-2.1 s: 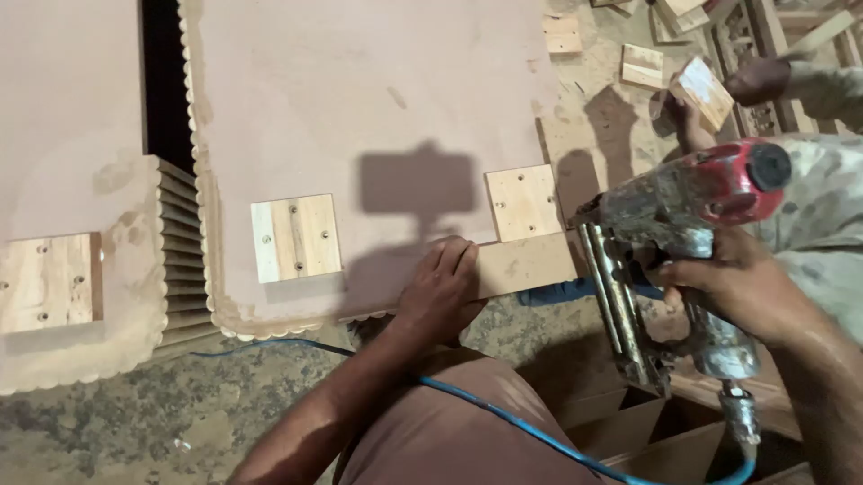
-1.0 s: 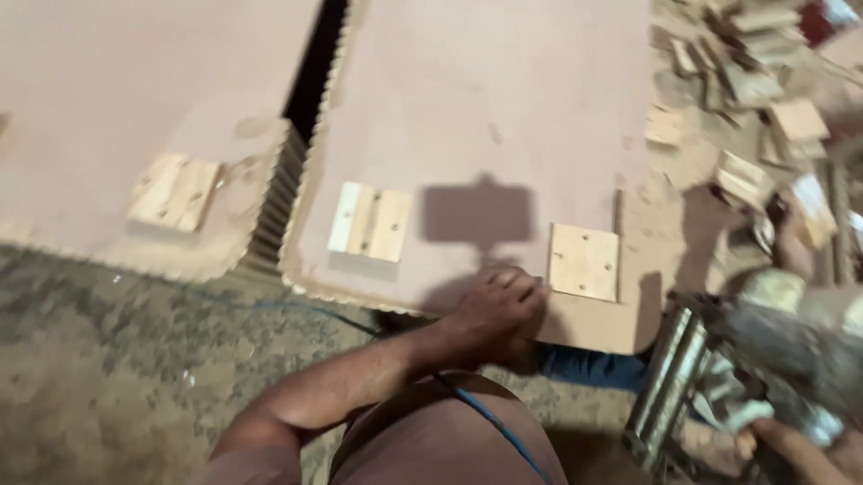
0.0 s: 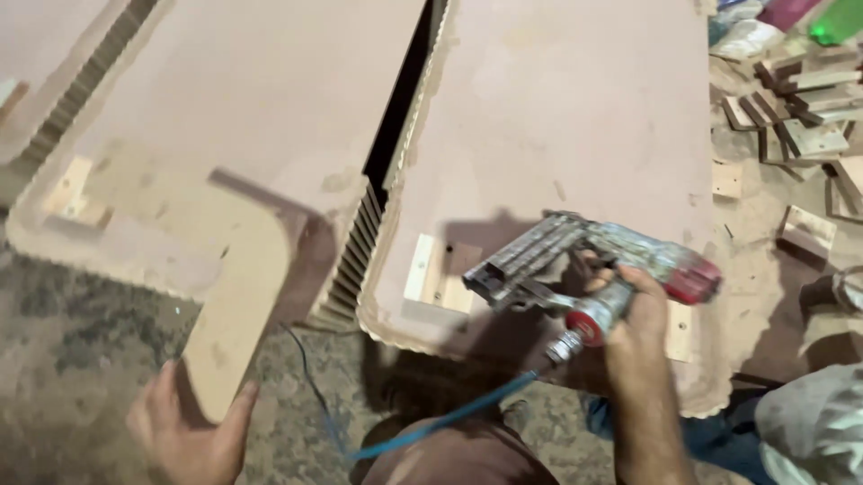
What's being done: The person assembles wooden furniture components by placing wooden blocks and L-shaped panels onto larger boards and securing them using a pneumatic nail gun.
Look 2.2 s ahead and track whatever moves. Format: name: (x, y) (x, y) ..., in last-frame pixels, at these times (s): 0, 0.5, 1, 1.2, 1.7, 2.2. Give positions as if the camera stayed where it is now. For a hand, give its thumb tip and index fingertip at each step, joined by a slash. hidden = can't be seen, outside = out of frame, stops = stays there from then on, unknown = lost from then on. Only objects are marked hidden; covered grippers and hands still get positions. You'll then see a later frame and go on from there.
pneumatic nail gun with red cap: (593, 269) (542, 158) (543, 154) (550, 145) (469, 158) (227, 124)
L-shaped wooden panel: (249, 249) (241, 201) (274, 192) (286, 172) (115, 226) outside
left hand: (253, 392)/(182, 366) (204, 331)/(137, 287) (249, 295)/(193, 261) (256, 279)/(198, 241) (104, 348)/(27, 324) outside/(43, 475)
right hand: (622, 270)/(606, 257) (567, 157)/(560, 153) (562, 163)/(554, 159) (563, 153)/(556, 149) (517, 145)/(506, 140) (268, 122)/(254, 127)

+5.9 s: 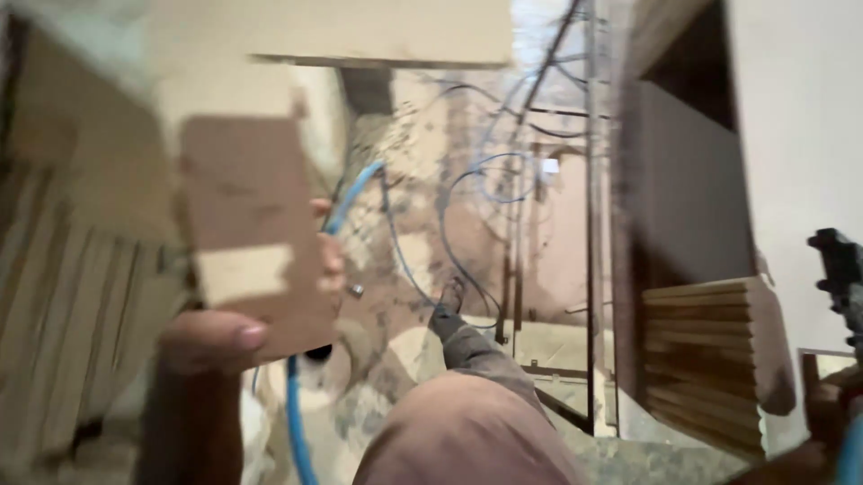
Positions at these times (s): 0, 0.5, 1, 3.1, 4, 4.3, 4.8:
pneumatic nail gun with red cap: hidden (827, 251) (802, 122) hidden outside stops
L-shaped wooden panel: (229, 94) outside outside outside outside outside outside
blue air hose: (344, 209) outside outside hidden outside stops
left hand: (267, 328)/(296, 181) outside outside outside outside outside outside

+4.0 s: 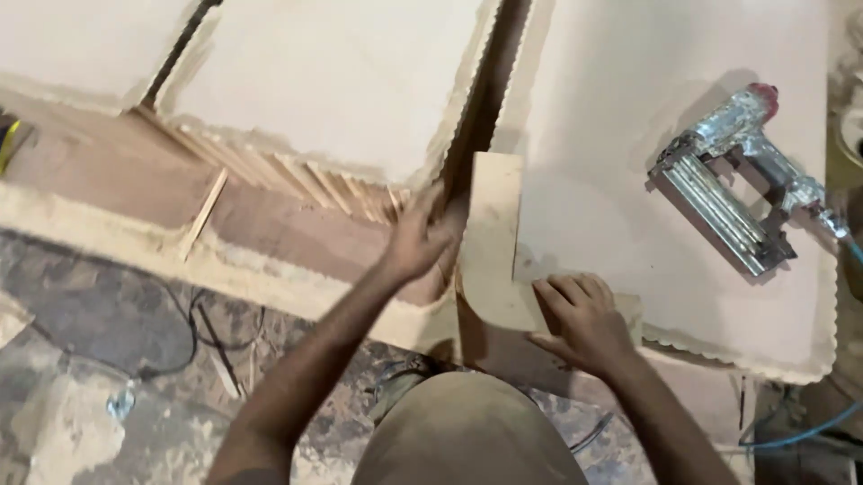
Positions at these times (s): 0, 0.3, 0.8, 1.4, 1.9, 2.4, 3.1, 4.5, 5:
L-shaped wooden panel: (496, 290) (482, 266) (490, 260) stops
left hand: (449, 231)/(444, 174) (470, 248)/(462, 214) (481, 245)/(467, 205) (482, 236)/(470, 199) (477, 230)/(461, 189) (474, 225)/(467, 192) (483, 215)/(467, 176) (490, 197)/(480, 164) (488, 197)/(478, 165)
right hand: (532, 342)/(534, 281) (512, 320)/(526, 268) (557, 322)/(579, 263) (558, 320)/(579, 270) (571, 322)/(581, 279) stops

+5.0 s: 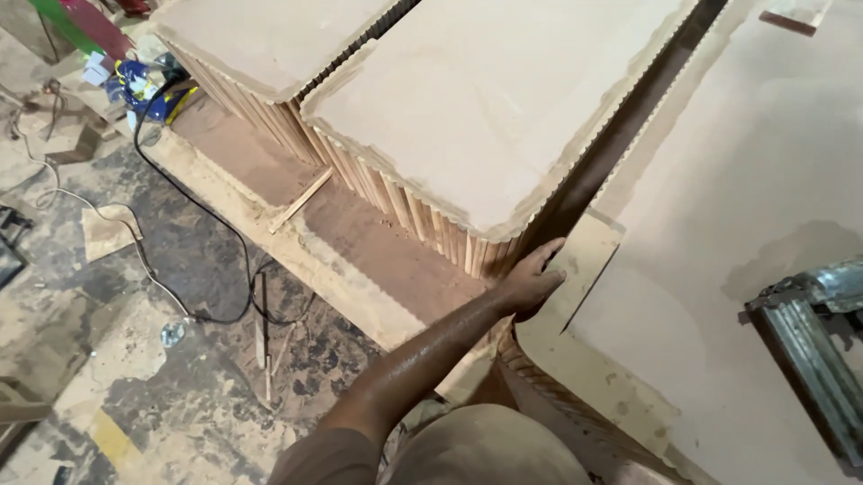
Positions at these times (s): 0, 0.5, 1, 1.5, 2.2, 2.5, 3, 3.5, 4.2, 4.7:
square wooden block with four holes: hidden (508, 37) (508, 37) (510, 36) (584, 95) (641, 239) (625, 322) (607, 329) (615, 323) (616, 321)
left hand: (563, 272)/(563, 238) (540, 268)/(537, 230) (388, 244)/(395, 222) (359, 253)/(358, 229) (425, 238)/(448, 223) (514, 281)/(532, 249) (548, 304)/(549, 271) (546, 302)/(547, 267) (542, 303)/(548, 269) (562, 303)/(551, 255)

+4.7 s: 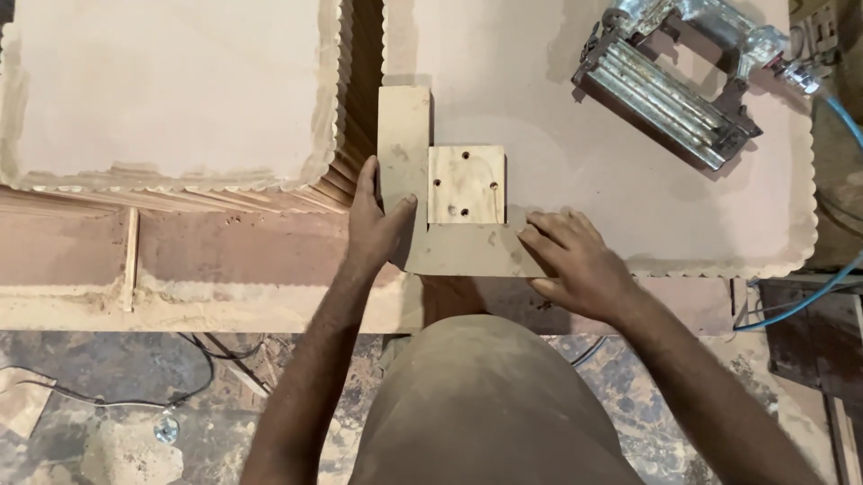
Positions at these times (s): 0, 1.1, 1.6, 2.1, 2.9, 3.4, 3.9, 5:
pneumatic nail gun with red cap: (681, 65) (681, 65) (681, 65) (673, 39) (770, 31) (716, 83) (633, 105) (681, 130)
left hand: (411, 200)/(375, 158) (412, 199)/(372, 164) (446, 209)/(379, 161) (442, 208)/(377, 159) (434, 201)/(385, 156) (439, 206)/(392, 161) stops
right hand: (535, 283)/(525, 230) (538, 282)/(537, 236) (504, 282)/(505, 221) (660, 98)/(679, 47) (788, 19)/outside (693, 139)/(680, 92) (596, 171)/(586, 126) (640, 195)/(643, 177)

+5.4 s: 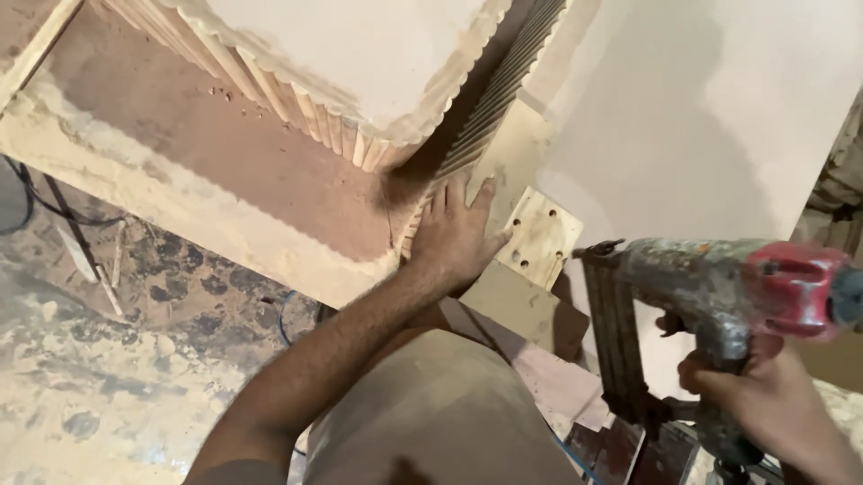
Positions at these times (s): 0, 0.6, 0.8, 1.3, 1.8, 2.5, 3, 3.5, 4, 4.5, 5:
pneumatic nail gun with red cap: (708, 310) (677, 320) (644, 299) (710, 299) (699, 197) (701, 180) stops
L-shaped wooden panel: (492, 280) (480, 276) (483, 280) (485, 278) (481, 272) (471, 263) (558, 331) (637, 373) (694, 449) (709, 435) (696, 403)
blue air hose: (577, 461) (577, 461) (577, 461) (577, 461) (577, 461) (577, 461) (577, 461) (577, 461) (805, 456) (782, 383) (827, 360)
left hand: (507, 237)/(487, 178) (494, 218)/(481, 171) (487, 209)/(469, 167) (484, 210)/(472, 170) (483, 202)/(471, 167) (477, 193)/(469, 160) (506, 431)/(525, 322) (580, 466)/(630, 385) (632, 474)/(667, 412) (652, 443)/(692, 405) (662, 425)/(706, 397)
right hand: (690, 377)/(700, 338) (671, 389)/(678, 329) (636, 363)/(638, 323) (700, 350)/(706, 315) (670, 232)/(697, 187) (509, 342)/(547, 296) (492, 404)/(550, 381) (594, 381)/(636, 356) (692, 454)/(697, 446) (737, 354)/(756, 339) (730, 364)/(727, 343)

